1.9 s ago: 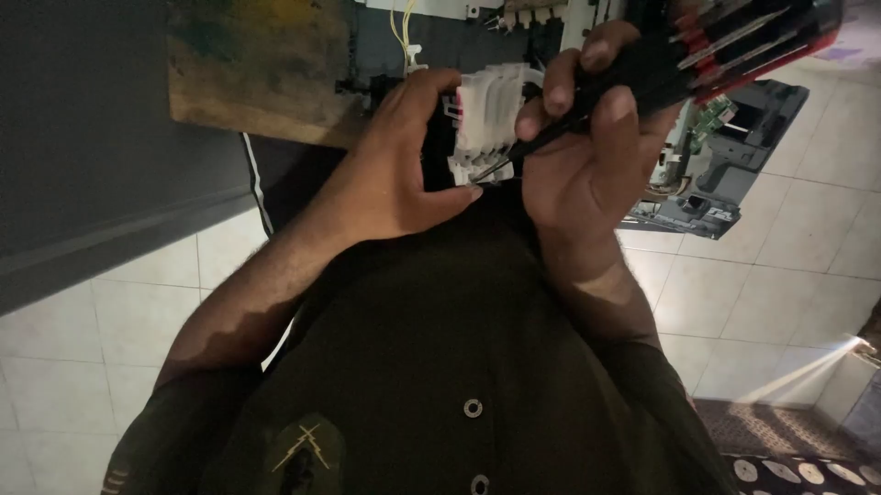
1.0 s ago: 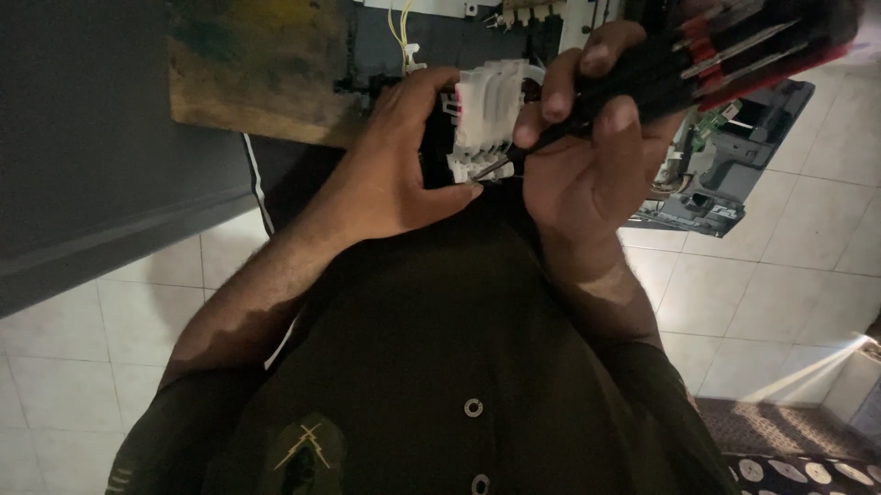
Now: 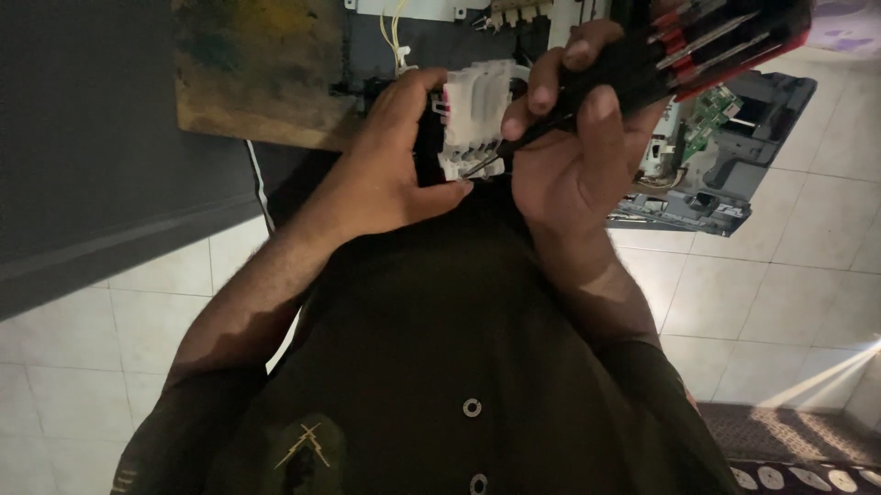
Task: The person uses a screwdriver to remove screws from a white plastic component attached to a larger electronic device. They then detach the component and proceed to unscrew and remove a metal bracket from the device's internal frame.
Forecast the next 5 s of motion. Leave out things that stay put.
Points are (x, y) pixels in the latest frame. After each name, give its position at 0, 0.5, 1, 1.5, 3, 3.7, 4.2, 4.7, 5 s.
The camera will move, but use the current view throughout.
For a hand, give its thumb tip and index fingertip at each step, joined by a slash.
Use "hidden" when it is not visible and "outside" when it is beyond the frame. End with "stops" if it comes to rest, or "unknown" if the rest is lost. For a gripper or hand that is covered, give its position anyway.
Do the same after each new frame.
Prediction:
black and red multi-bit screwdriver: (654, 62) (655, 60) (658, 71) (656, 102) (639, 122) (609, 161) (611, 159) (643, 141) (632, 135)
right hand: (599, 97)/(651, 25) (600, 98)/(657, 17) (603, 108)/(651, 29) (587, 136)/(649, 58) (565, 167)/(613, 92) (576, 224)/(579, 129) (588, 205)/(723, 74) (789, 157)/(728, 53) (798, 112)/(763, 31)

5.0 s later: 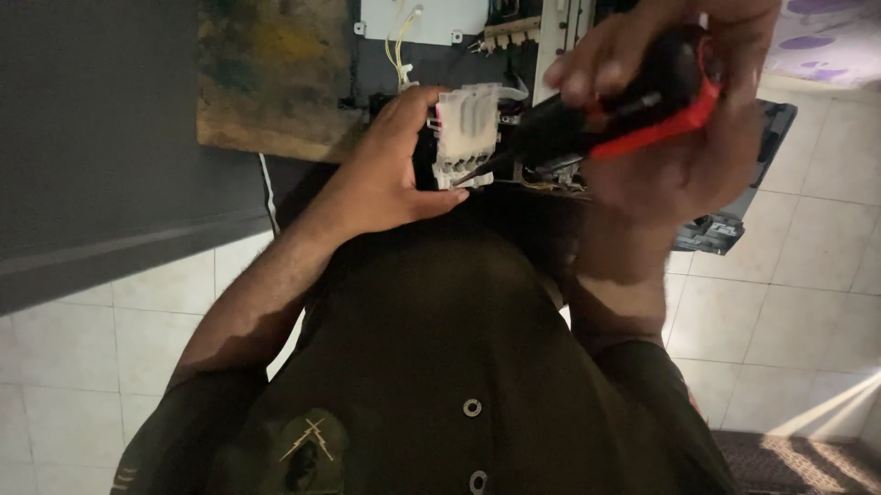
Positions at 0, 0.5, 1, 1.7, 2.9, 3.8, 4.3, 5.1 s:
black and red multi-bit screwdriver: (603, 117) (595, 128) (599, 132) (606, 129) (590, 131) (602, 132) (602, 149) (648, 124)
right hand: (740, 90)/(701, 21) (741, 129)/(639, 46) (739, 130)/(643, 54) (748, 103)/(653, 14) (723, 120)/outside (761, 136)/(646, 55) (752, 197)/(670, 73) (814, 160)/(729, 35)

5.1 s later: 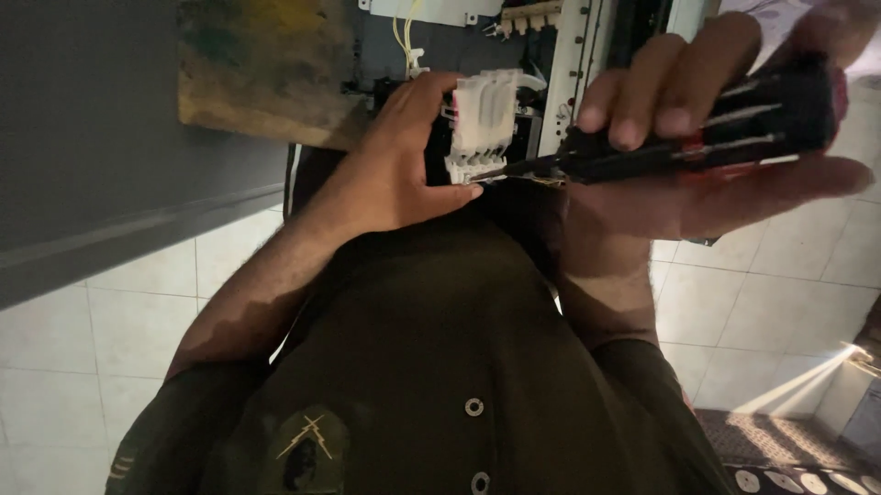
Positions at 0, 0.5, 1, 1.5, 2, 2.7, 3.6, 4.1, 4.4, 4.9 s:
black and red multi-bit screwdriver: (688, 135) (725, 102) (695, 84) (668, 155) (677, 152) (678, 147) (665, 126) (660, 128) (670, 120) (665, 136)
right hand: (861, 184)/(799, 49) (792, 127)/(776, 47) (669, 74)/(813, 33) (614, 154)/(785, 83) (619, 149)/(698, 84) (734, 175)/(635, 129) (697, 149)/(633, 97) (682, 169)/(645, 94) (682, 159)/(716, 70) (840, 140)/(788, 64)

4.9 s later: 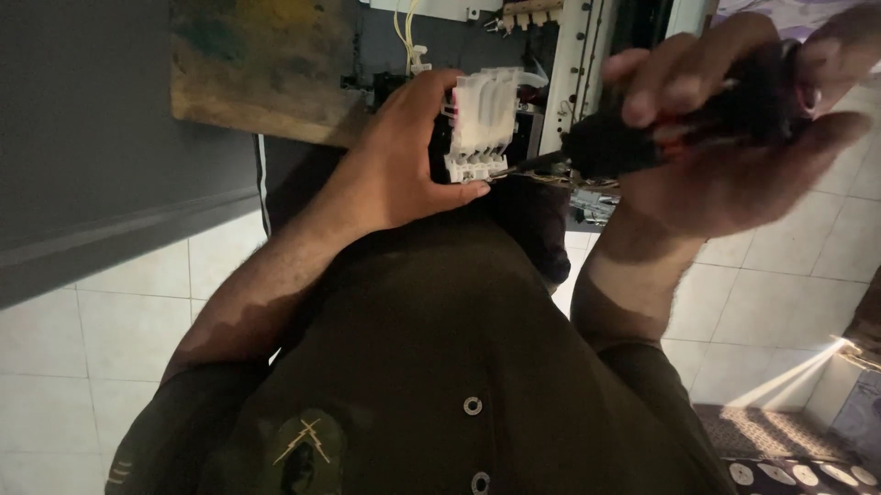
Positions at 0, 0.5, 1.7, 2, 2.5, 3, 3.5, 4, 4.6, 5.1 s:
black and red multi-bit screwdriver: (677, 127) (679, 113) (705, 117) (703, 114) (723, 79) (698, 74) (687, 80) (686, 86) (696, 80) (692, 78)
right hand: (856, 129)/(808, 51) (866, 103)/(763, 25) (877, 121)/(794, 31) (852, 114)/(803, 14) (850, 79)/(809, 29) (815, 158)/(794, 31) (851, 145)/(770, 36) (854, 90)/(793, 23) (847, 186)/(767, 11) (874, 117)/(786, 4)

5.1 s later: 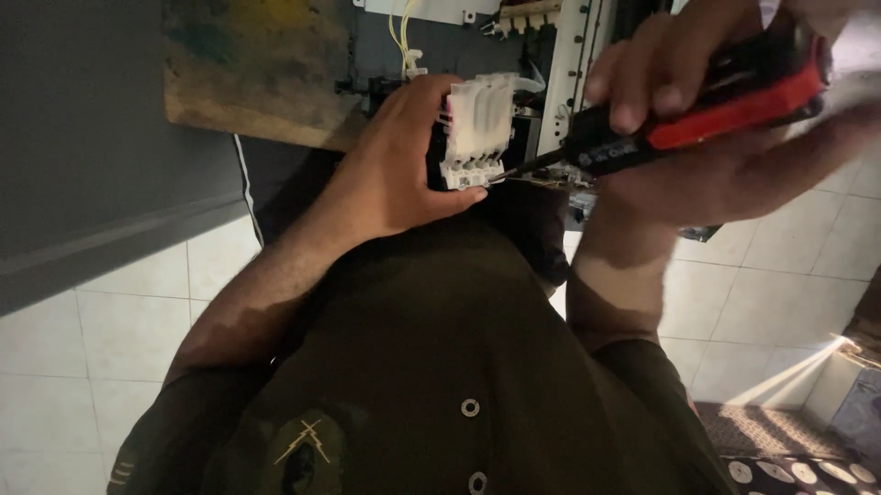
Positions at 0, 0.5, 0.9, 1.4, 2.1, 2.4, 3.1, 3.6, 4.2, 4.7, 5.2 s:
black and red multi-bit screwdriver: (681, 113) (694, 130) (713, 134) (839, 126) (713, 63) (706, 64) stops
right hand: (873, 133)/(784, 19) (860, 152)/(771, 92) outside/(789, 89) outside (725, 51)/(722, 29) (726, 59)/(738, 39) (462, 201)/(463, 187) (460, 205)/(458, 192) (547, 84)/(573, 57) (524, 23)/(531, 7) (545, 143)/(560, 132)

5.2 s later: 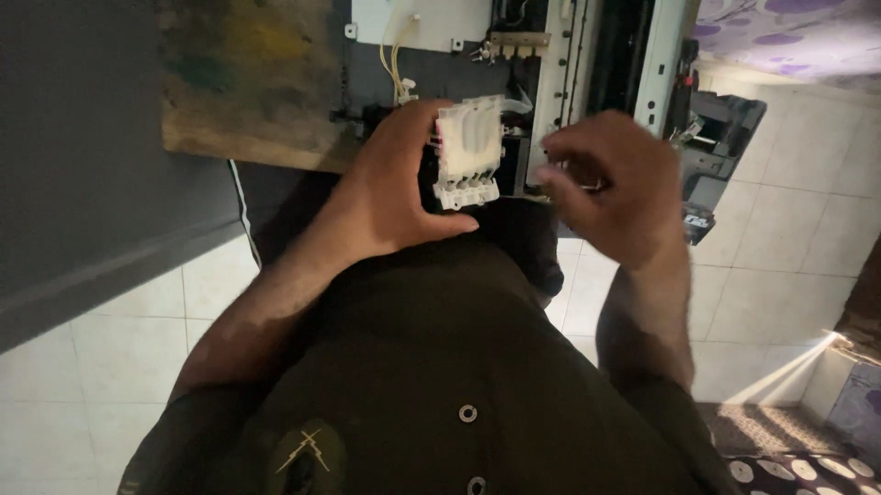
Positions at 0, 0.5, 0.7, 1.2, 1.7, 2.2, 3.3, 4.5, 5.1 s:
left hand: (480, 223)/(458, 112) (479, 215)/(463, 110) (477, 218)/(451, 98) (486, 216)/(453, 93) (483, 214)/(458, 104) (483, 210)/(460, 104) (482, 210)/(460, 115) stops
right hand: (533, 164)/(547, 154) (483, 207)/(489, 190) (481, 202)/(486, 189) (488, 187)/(492, 195) (481, 206)/(483, 197) (480, 208)/(476, 211) (494, 209)/(491, 214) (479, 200)/(482, 206) (503, 184)/(506, 200)

